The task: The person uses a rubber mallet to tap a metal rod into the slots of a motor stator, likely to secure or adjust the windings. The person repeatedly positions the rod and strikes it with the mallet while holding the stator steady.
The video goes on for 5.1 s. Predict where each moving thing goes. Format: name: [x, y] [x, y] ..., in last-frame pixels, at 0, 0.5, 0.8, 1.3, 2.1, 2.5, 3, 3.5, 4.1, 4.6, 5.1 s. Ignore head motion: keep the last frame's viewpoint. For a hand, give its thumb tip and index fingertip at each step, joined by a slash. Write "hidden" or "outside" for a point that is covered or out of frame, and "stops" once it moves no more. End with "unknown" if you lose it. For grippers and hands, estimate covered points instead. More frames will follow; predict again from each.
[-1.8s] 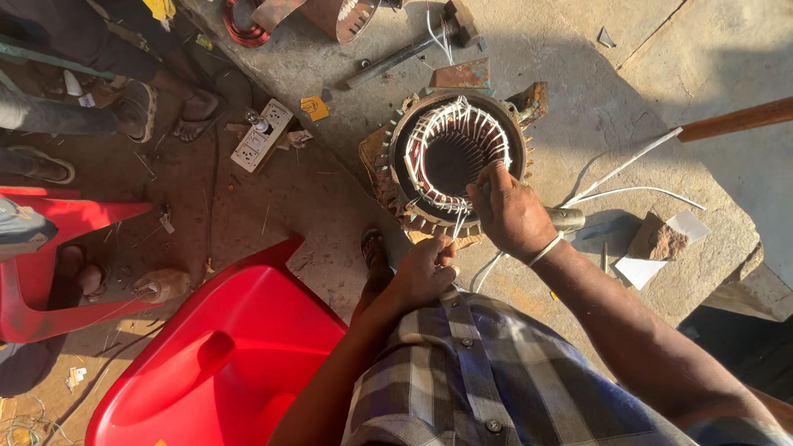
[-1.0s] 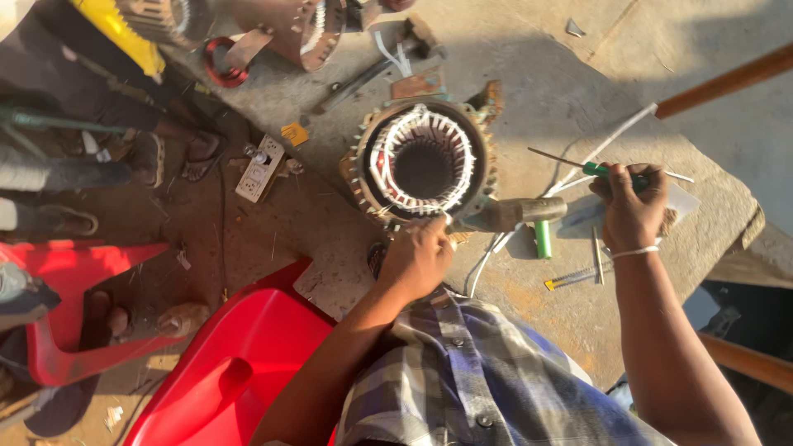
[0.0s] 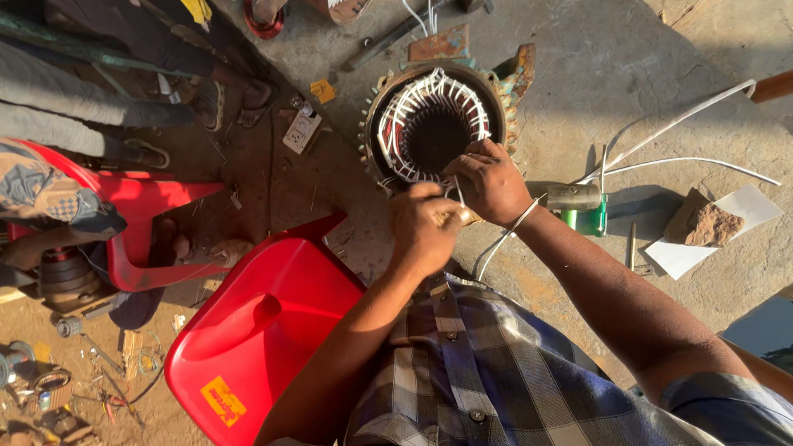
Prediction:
rubber mallet with green handle: [571, 206] [571, 206] [571, 206] [571, 206] [571, 206] [571, 206] [571, 206] [571, 206] [580, 240] [504, 294] [510, 231]
white binding cord: [458, 193] [467, 206] [459, 195] [474, 203] [481, 206] [476, 205] [482, 201] [490, 168] [462, 166] [477, 168] [477, 168]
left hand: [461, 220]/[456, 214] [439, 184]/[449, 166] [445, 193]/[446, 178] [467, 195]/[453, 187] [470, 197]/[449, 163] [468, 196]/[442, 163] [463, 199]/[439, 163] [443, 166]/[456, 161] [448, 166]/[434, 151] [464, 167]/[451, 154] [468, 161]/[450, 152]
right hand: [456, 182]/[450, 174] [480, 207]/[468, 200] [474, 217]/[468, 206] [495, 189]/[493, 182] [480, 182]/[492, 177] [473, 184]/[494, 178] [508, 197]/[494, 208] [568, 168]/[576, 153] [555, 254]/[559, 247] [480, 280]/[487, 263] [495, 252]/[488, 249]

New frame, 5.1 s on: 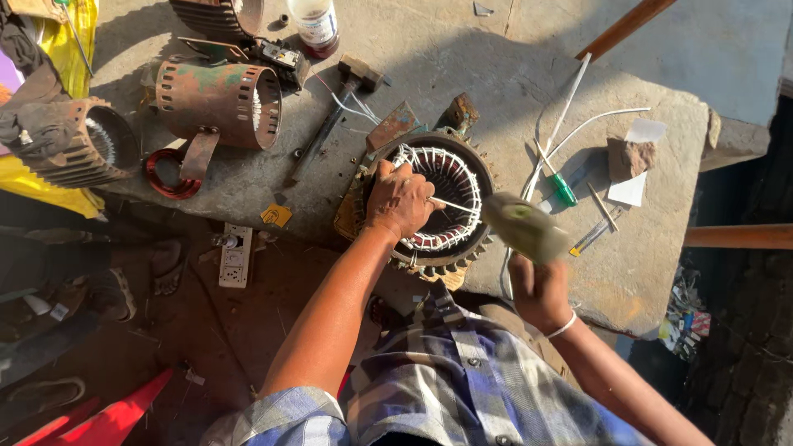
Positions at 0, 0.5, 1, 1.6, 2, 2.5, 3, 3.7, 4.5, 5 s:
rubber mallet with green handle: [527, 238] [592, 174] [469, 66] [546, 122] [568, 151] [549, 139] [553, 163] stops
white binding cord: [452, 206] [481, 228] [502, 234] [514, 238] [492, 234] [474, 245] [445, 275] [431, 237] [414, 278] [424, 272]
left hand: [442, 204]/[421, 205] [499, 245]/[494, 251] [528, 270]/[516, 248] [537, 274]/[528, 252] [507, 257]/[502, 252] [469, 270]/[484, 239] [430, 281]/[457, 280] [430, 274]/[425, 273] [424, 226]/[430, 235] [437, 239]/[446, 237]
right hand: [520, 262]/[509, 264] [586, 194]/[577, 198] [434, 128]/[442, 130] [524, 192]/[530, 197] [566, 179]/[571, 170] [531, 130]/[534, 112] [523, 140]/[495, 151] [433, 260]/[426, 239] [426, 290]/[423, 274] [436, 284]/[429, 269]

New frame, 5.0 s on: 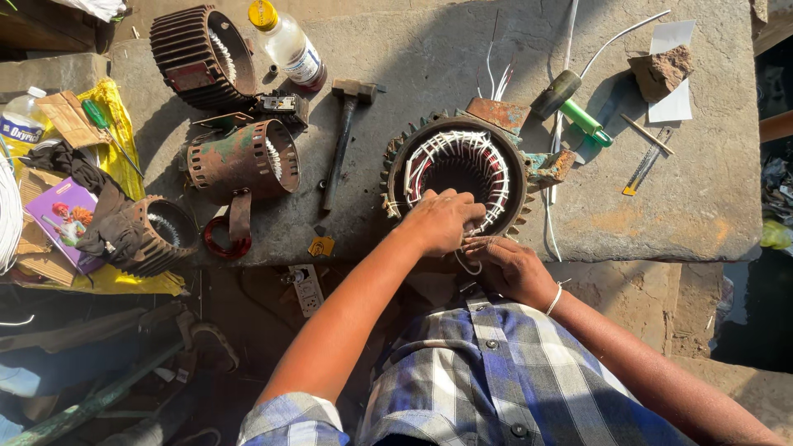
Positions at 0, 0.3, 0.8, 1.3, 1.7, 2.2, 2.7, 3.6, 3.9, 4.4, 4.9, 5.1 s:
rubber mallet with green handle: [570, 108] [570, 108] [570, 108] [570, 108] [570, 108] [570, 108] [570, 108] [526, 258] [508, 248] [612, 189] [647, 58] [501, 167]
white binding cord: [466, 259] [459, 258] [470, 225] [475, 225] [471, 243] [464, 202] [461, 223] [489, 227] [497, 212] [479, 210] [488, 252] [491, 251]
left hand: [469, 223]/[478, 218] [455, 235]/[454, 226] [451, 219]/[456, 216] [453, 217]/[449, 185] [451, 212]/[449, 193] [457, 231]/[451, 211] [448, 204]/[444, 207] [473, 191]/[473, 198] [482, 185]/[479, 189] [474, 214]/[456, 205] [494, 273]/[499, 267] [498, 277]/[502, 277]
right hand: [482, 267]/[469, 255] [479, 280]/[469, 264] [480, 226]/[476, 219] [469, 190]/[469, 209] [459, 167]/[452, 181] [497, 177]/[479, 183] [563, 170]/[555, 158] [545, 284]/[549, 299] [524, 269]/[541, 259] [608, 222]/[600, 211] [613, 116]/[580, 121] [515, 173]/[527, 183]

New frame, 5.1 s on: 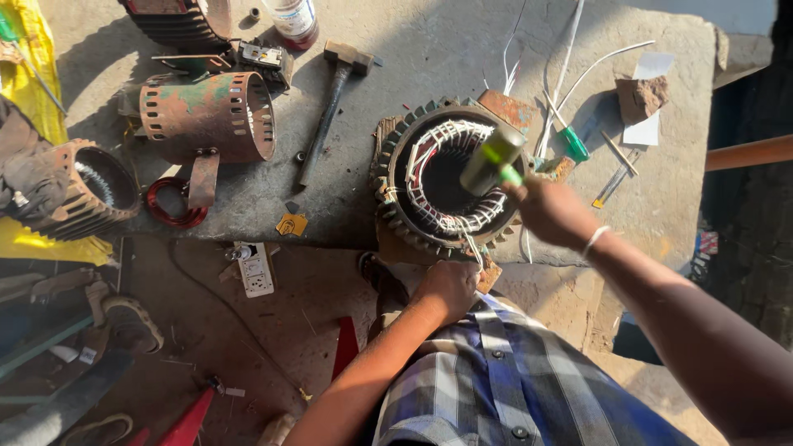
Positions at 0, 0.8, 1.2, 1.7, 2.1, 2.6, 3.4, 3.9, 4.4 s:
rubber mallet with green handle: [498, 166] [520, 231] [585, 131] [577, 150] stops
white binding cord: [472, 248] [470, 242] [457, 244] [455, 240] [451, 234] [458, 247] [453, 236] [458, 235] [462, 234]
left hand: [477, 274]/[478, 275] [472, 271]/[475, 266] [478, 274]/[461, 265] [482, 274]/[461, 265] [488, 276]/[492, 251] [457, 229]/[447, 216] [436, 215]/[420, 176] [430, 212]/[426, 177] [435, 173]/[418, 154]
right hand: [512, 174]/[518, 186] [517, 247]/[524, 228] [582, 157]/[599, 155] [537, 158]/[530, 155] [473, 241]/[457, 228] [483, 267]/[469, 256] [449, 205]/[457, 201] [466, 168]/[454, 176] [389, 156]/[381, 169]

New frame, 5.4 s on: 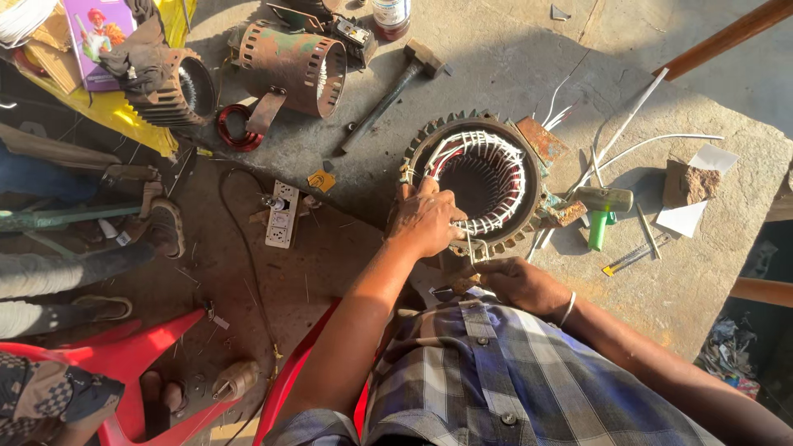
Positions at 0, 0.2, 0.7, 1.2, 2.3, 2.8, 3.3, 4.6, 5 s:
rubber mallet with green handle: [601, 211] [601, 211] [601, 211] [601, 211] [601, 211] [596, 208] [517, 259] [646, 166] [656, 77]
white binding cord: [471, 248] [475, 251] [479, 242] [479, 239] [495, 194] [460, 217] [491, 219] [483, 253] [487, 254]
left hand: [462, 236]/[463, 222] [469, 237]/[463, 222] [463, 229]/[459, 225] [455, 215]/[459, 185] [476, 198]/[481, 198] [448, 190]/[441, 189] [481, 190]/[476, 198] [479, 276]/[487, 276] [485, 281]/[491, 268]
right hand: [483, 279]/[465, 276] [481, 282]/[463, 278] [487, 224]/[493, 226] [470, 208]/[492, 212] [531, 198]/[525, 188] [589, 223]/[604, 221] [527, 288]/[529, 283] [577, 205]/[569, 198] [593, 142]/[583, 147]

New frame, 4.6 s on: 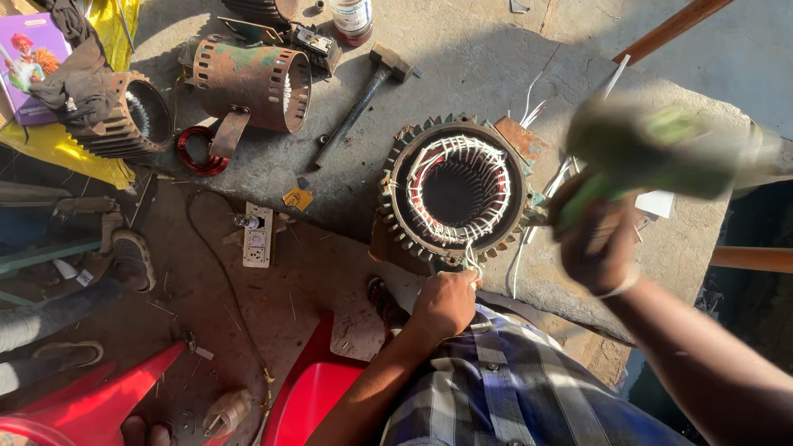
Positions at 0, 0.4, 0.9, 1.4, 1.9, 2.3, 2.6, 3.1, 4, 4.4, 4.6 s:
rubber mallet with green handle: [632, 161] [633, 71] [481, 194] [476, 190] [527, 229] [576, 211] [574, 191] stops
white binding cord: [472, 258] [477, 259] [483, 255] [484, 255] [482, 252] [467, 256] [460, 261] [438, 240] [453, 274] [457, 271] [463, 267]
left hand: [471, 282]/[478, 280] [478, 287]/[482, 272] [482, 288]/[487, 271] [484, 283]/[488, 267] [474, 281]/[478, 272] [468, 285]/[467, 273] [466, 293]/[460, 289] [441, 250]/[435, 252] [460, 230]/[456, 229] [465, 241]/[453, 233] [462, 234]/[455, 228]
right hand: [567, 207]/[557, 198] [577, 141]/[566, 145] [494, 210]/[504, 208] [485, 210]/[509, 224] [537, 263]/[550, 266] [557, 234]/[566, 229] [569, 209]/[585, 202] [448, 220]/[431, 215] [484, 277]/[475, 266] [491, 276]/[474, 259] [475, 220]/[481, 220]

